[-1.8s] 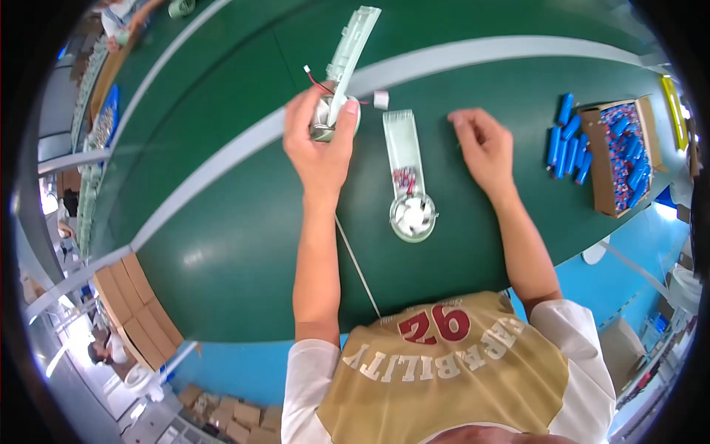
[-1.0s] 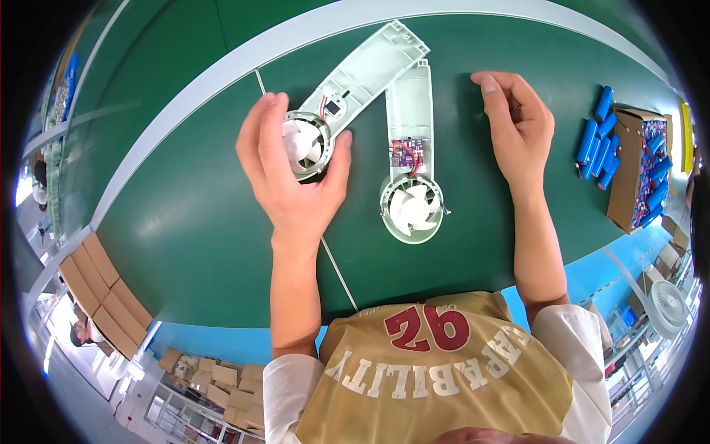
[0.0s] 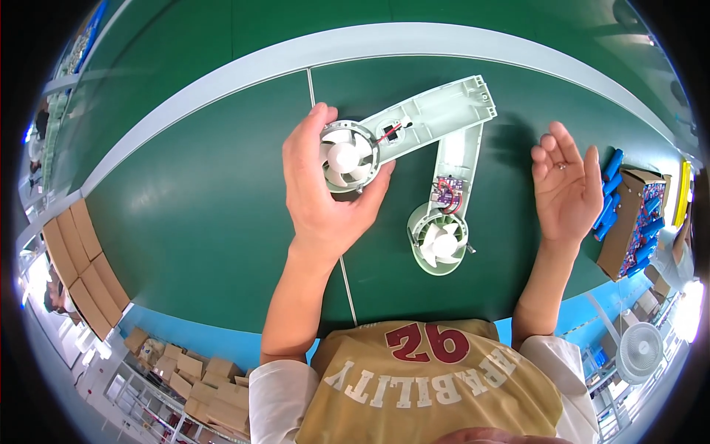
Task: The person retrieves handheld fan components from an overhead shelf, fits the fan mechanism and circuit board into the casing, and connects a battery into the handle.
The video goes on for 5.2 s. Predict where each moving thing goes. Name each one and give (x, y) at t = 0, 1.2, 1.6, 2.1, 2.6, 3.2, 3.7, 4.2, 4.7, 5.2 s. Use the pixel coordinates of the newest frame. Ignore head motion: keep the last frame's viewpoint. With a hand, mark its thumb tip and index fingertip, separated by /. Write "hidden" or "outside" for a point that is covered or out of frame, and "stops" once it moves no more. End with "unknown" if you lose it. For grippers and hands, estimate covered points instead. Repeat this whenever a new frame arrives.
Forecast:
mint fan casing with black switch: (390, 133) (506, 16) (500, 16) outside (521, 37) (503, 41) (498, 42) (503, 39) (519, 48) (495, 68)
left hand: (382, 158)/(325, 102) (499, 69)/outside (496, 72)/outside (493, 48)/outside (506, 47)/outside outside/(457, 30) outside/(466, 41) outside/(467, 39) (486, 84)/outside (456, 83)/(471, 20)
right hand: (579, 142)/(548, 123) (534, 71)/(527, 27) (523, 69)/(516, 26) (534, 45)/(520, 27) (549, 40)/(520, 35) (522, 53)/(501, 42) (514, 60)/(495, 54) (531, 57)/(502, 38) (561, 62)/(521, 21) (602, 61)/(583, 29)

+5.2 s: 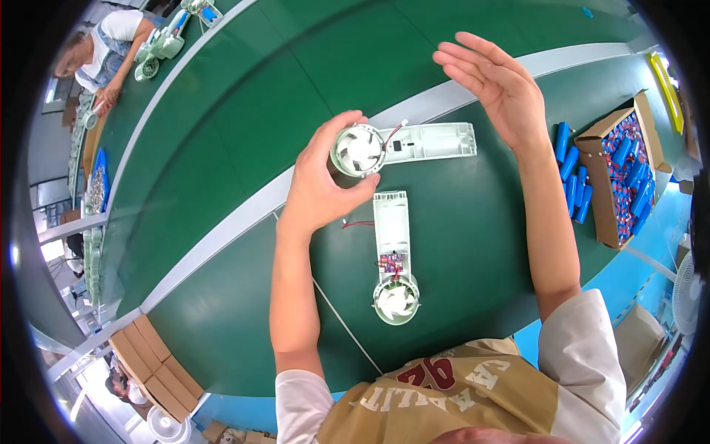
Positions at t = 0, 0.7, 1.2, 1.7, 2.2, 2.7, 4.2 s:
small metal spring pin: hidden (455, 115) (421, 179) (434, 142) (419, 156) (404, 171) (422, 150)
left hand: (373, 176)/(360, 117) (402, 182)/(384, 144) (400, 185)/(399, 169) (409, 177)/(413, 154) (405, 164)/(413, 152) (378, 176)/(407, 164) (389, 140)/(373, 111)
right hand: (487, 59)/(460, 39) (458, 114)/(414, 98) (430, 177)/(425, 167) (440, 171)/(429, 159) (439, 156)/(426, 142) (414, 179)/(399, 159) (436, 153)/(431, 148)

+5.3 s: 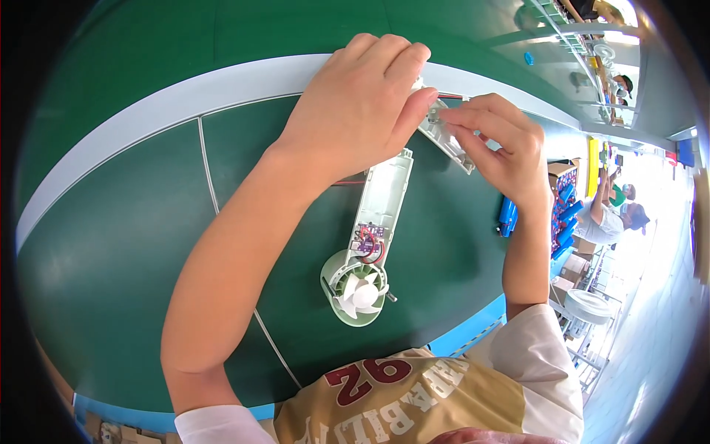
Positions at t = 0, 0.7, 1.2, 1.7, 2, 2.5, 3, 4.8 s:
mint fan casing with black switch: (435, 120) (435, 126) (434, 128) (435, 130) (433, 131) (435, 137) (432, 131) (436, 123)
right hand: (459, 128)/(449, 115) (457, 126)/(446, 114) (451, 124)/(448, 118) (454, 123)/(452, 117) (452, 125)/(452, 116) (436, 116)/(448, 106) (457, 125)/(449, 113) (455, 123)/(452, 103)

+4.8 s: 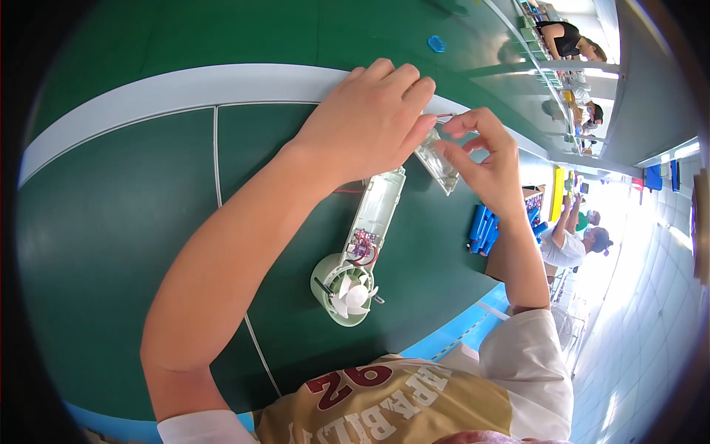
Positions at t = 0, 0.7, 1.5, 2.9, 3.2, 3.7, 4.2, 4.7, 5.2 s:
mint fan casing with black switch: (428, 148) (431, 140) (410, 205) (415, 170) (408, 175) (420, 155) (409, 164) (646, 257) hidden
mint fan casing with circuit board: (364, 245) (364, 245) (341, 202) (290, 204) (285, 219) (266, 234) (221, 254) hidden hidden
left hand: (420, 120)/(422, 90) (427, 117)/(427, 84) (376, 178)/(325, 129) (332, 137)/(332, 106) (323, 163)/(326, 130) (293, 177)/(292, 142) (301, 159)/(303, 85) unknown
right hand: (443, 149)/(443, 130) (429, 145)/(410, 137) (415, 218)/(404, 214) (417, 186)/(427, 151) (394, 194)/(434, 155) (381, 170)/(426, 135) (383, 170)/(418, 140) (630, 291)/(672, 229) unknown

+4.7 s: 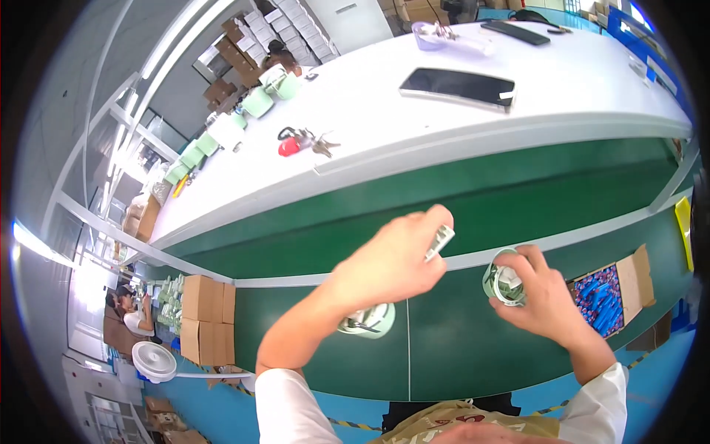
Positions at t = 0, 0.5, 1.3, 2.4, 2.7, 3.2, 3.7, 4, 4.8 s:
mint fan casing with black switch: (510, 282) (387, 13) (378, 43) hidden hidden hidden hidden hidden hidden
mint fan casing with circuit board: (388, 294) (345, 77) (323, 55) hidden hidden hidden hidden hidden hidden
left hand: (430, 255)/(439, 228) (353, 37)/(347, 36) (274, 42)/(271, 41) (400, 418)/(398, 416) outside (448, 402)/(443, 405) (478, 365)/(476, 358) (458, 359)/(458, 348) (442, 365)/(445, 360)
right hand: (501, 300)/(504, 262) (386, 35)/(390, 13) (424, 2)/outside (493, 409)/(501, 398) outside (573, 328)/(591, 306) (580, 321)/(593, 298) (580, 302)/(593, 282) (545, 288)/(553, 276)

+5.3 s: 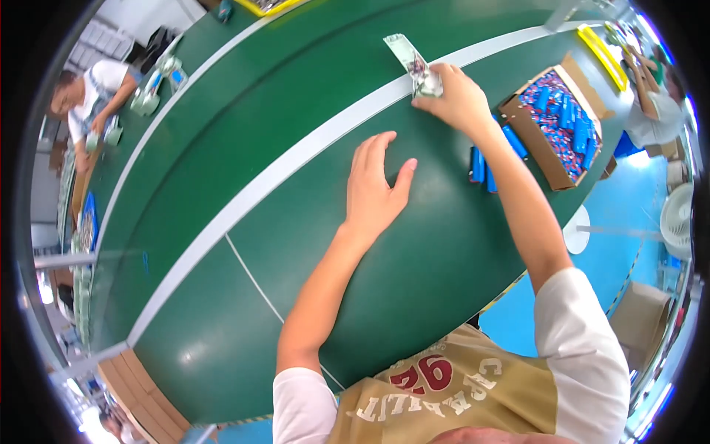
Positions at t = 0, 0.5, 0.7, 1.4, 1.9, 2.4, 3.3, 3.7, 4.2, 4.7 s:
mint fan casing with circuit board: (419, 71) (371, 269) (371, 269) (361, 296) (358, 298) (358, 298) (358, 298) (370, 294) stops
left hand: (409, 168)/(390, 140) (355, 276)/(314, 238) (356, 270)/(332, 233) (341, 288)/(348, 263) (383, 317)/(371, 315) (379, 312)/(367, 315) (381, 312)/(351, 307) (385, 311)/(368, 310) (383, 310)/(374, 318) (383, 310)/(376, 320)
right hand: (414, 104)/(431, 73) (412, 319)/(399, 303) (426, 257)/(415, 247) (380, 282)/(375, 275) (387, 295)/(375, 295) (388, 305)/(374, 301) (391, 287)/(389, 285) (385, 288)/(382, 284) stops

